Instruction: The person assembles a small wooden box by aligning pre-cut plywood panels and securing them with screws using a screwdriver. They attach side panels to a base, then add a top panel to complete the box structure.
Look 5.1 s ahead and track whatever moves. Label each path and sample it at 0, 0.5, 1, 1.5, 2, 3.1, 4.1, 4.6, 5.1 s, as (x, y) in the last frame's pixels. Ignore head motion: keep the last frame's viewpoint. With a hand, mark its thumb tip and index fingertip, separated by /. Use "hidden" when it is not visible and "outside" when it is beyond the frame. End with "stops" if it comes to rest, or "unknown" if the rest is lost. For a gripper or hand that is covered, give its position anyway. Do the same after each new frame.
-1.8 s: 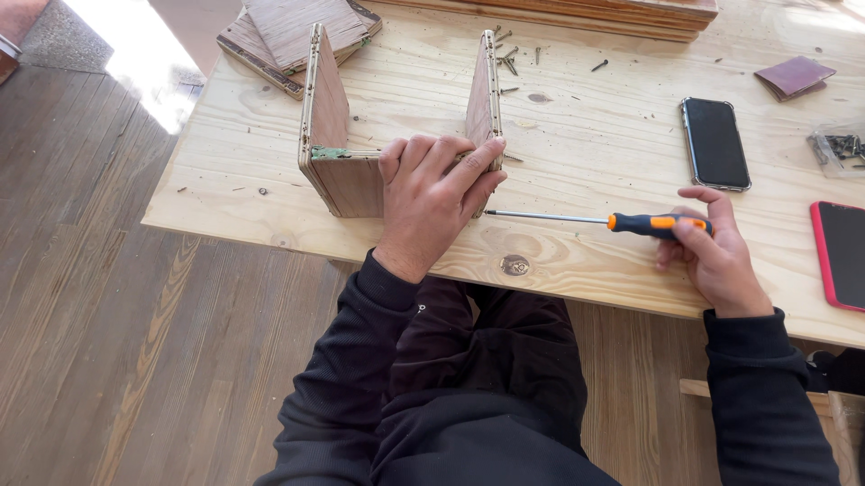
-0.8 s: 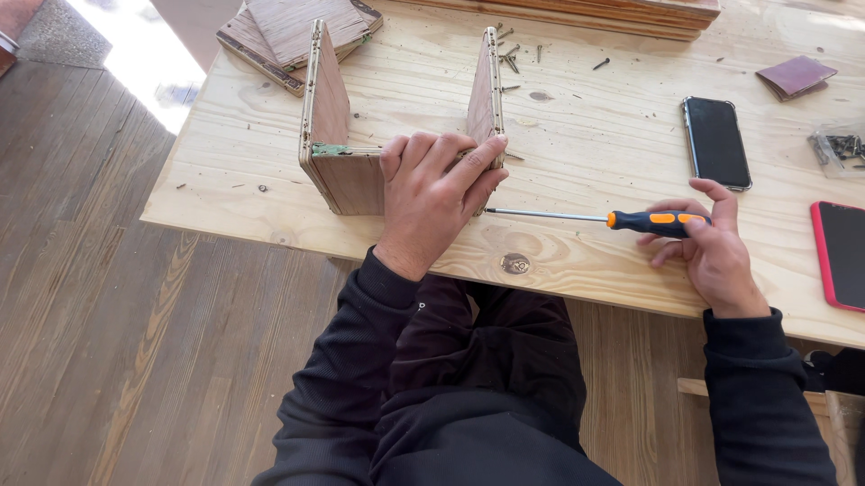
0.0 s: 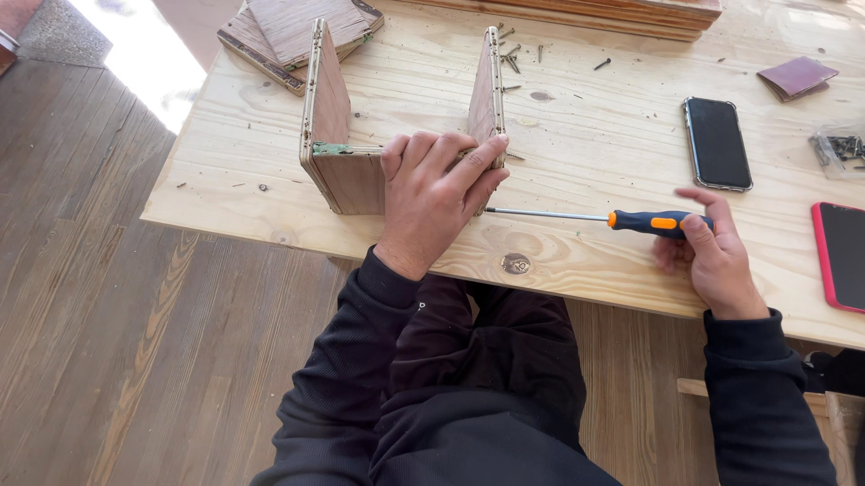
left hand: (507, 167)/(503, 143) (508, 166)/(502, 142) (508, 166)/(502, 142) (507, 166)/(503, 142) (507, 166)/(501, 141) (509, 168)/(503, 141) (513, 181)/(503, 141) (478, 183)/(505, 136) (475, 191)/(502, 137)
right hand: (693, 213)/(680, 196) (685, 220)/(693, 185) (674, 231)/(693, 186) (681, 239)/(690, 209) (686, 230)/(692, 207) (668, 231)/(693, 205) (657, 229)/(667, 209) (666, 213)/(671, 210) (651, 216)/(678, 195)

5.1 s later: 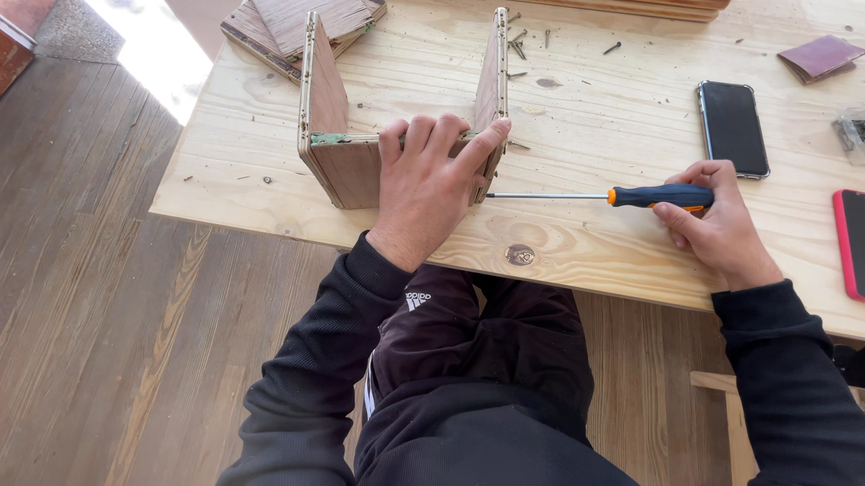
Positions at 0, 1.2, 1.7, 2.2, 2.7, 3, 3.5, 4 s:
blue and orange screwdriver: (624, 197) (624, 193) (623, 194) (633, 193) (658, 179) (654, 181) (673, 176) (651, 171)
left hand: (476, 182)/(501, 126) (471, 178)/(500, 129) (468, 176)/(497, 129) (472, 183)/(497, 125) (515, 153)/(477, 114) (505, 144)/(466, 143) stops
right hand: (660, 206)/(688, 184) (672, 197)/(692, 179) (668, 202)/(681, 184) (678, 185)/(685, 184) (708, 176)/(708, 176) (704, 176)/(705, 177) (722, 173)/(716, 173) (698, 168)/(697, 167)

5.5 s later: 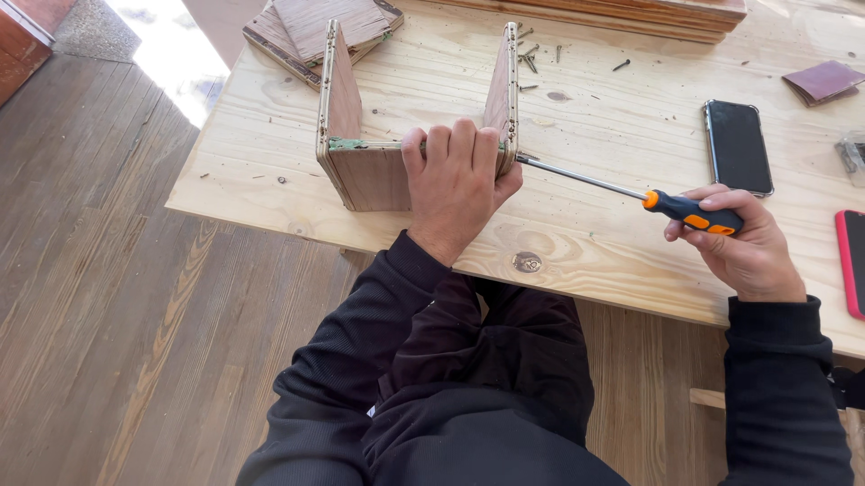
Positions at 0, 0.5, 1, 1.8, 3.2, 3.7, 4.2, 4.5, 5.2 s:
blue and orange screwdriver: (660, 203) (675, 179) (675, 157) (676, 166) (680, 154) (679, 161) (693, 162) (658, 179) (620, 203)
partly assembled plywood box: (397, 154) (399, 153) (401, 154) (401, 154) (402, 153) (401, 154) (401, 152) (400, 150) (417, 114)
left hand: (512, 156)/(484, 144) (515, 154)/(487, 144) (515, 154)/(488, 144) (514, 153)/(486, 144) (514, 152)/(487, 145) (514, 153)/(488, 143) (514, 148)/(487, 142) (522, 150)/(488, 144) (485, 129)/(440, 98)
right hand: (695, 239)/(710, 211) (748, 165)/(708, 162) (756, 147)/(743, 145) (770, 148)/(741, 167) (762, 143)/(749, 144) (768, 134)/(750, 164) (751, 157)/(746, 166) (714, 168)/(716, 175) (654, 191)/(665, 189)

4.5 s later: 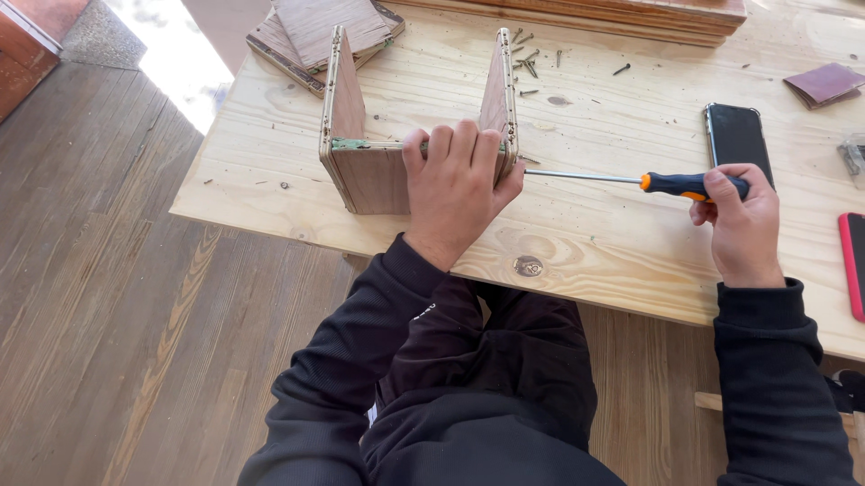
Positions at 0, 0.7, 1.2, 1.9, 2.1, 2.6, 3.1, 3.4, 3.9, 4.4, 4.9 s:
blue and orange screwdriver: (657, 182) (619, 206) (606, 191) stops
partly assembled plywood box: (399, 155) (415, 120) (431, 131) (411, 121) (414, 130) (420, 120) (420, 125) (420, 126) (416, 126) (428, 117) (423, 117)
left hand: (520, 155)/(485, 149) (482, 134)/(437, 104) (390, 150)/(371, 147) (368, 167)/(352, 149) (390, 175)/(370, 149) (389, 174)/(370, 149) (390, 177)/(370, 154) (389, 177)/(370, 157) (386, 187)/(329, 135) (468, 195)/(426, 139) (465, 196)/(429, 142)
right hand: (713, 171)/(716, 177) (654, 194)/(664, 191) (477, 223)/(502, 84) (475, 116)/(474, 109) (480, 90)/(482, 85) (489, 94)/(480, 86) (484, 105)/(478, 98) (484, 106)/(478, 101) (484, 113)/(478, 106) (486, 116)/(477, 110) (504, 116)/(475, 120)

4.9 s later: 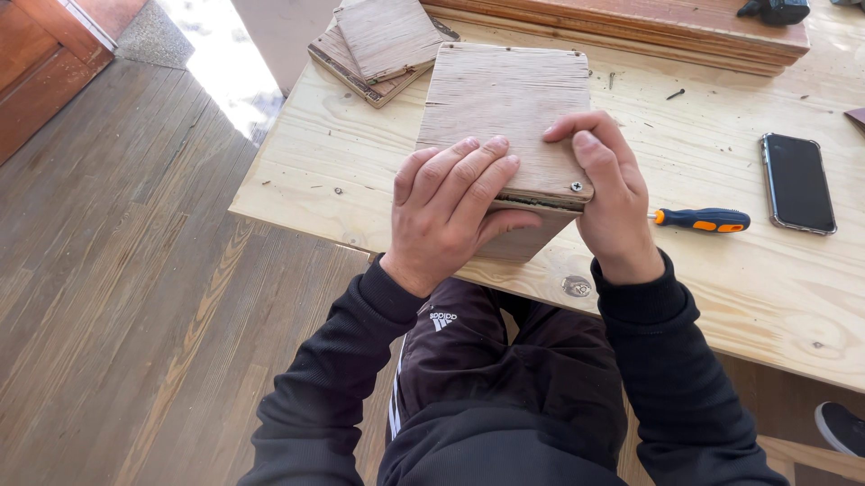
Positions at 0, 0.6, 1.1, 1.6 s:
right hand: (585, 138)/(554, 141) (549, 219)/(571, 177) (552, 213)/(573, 180) (542, 218)/(569, 178)

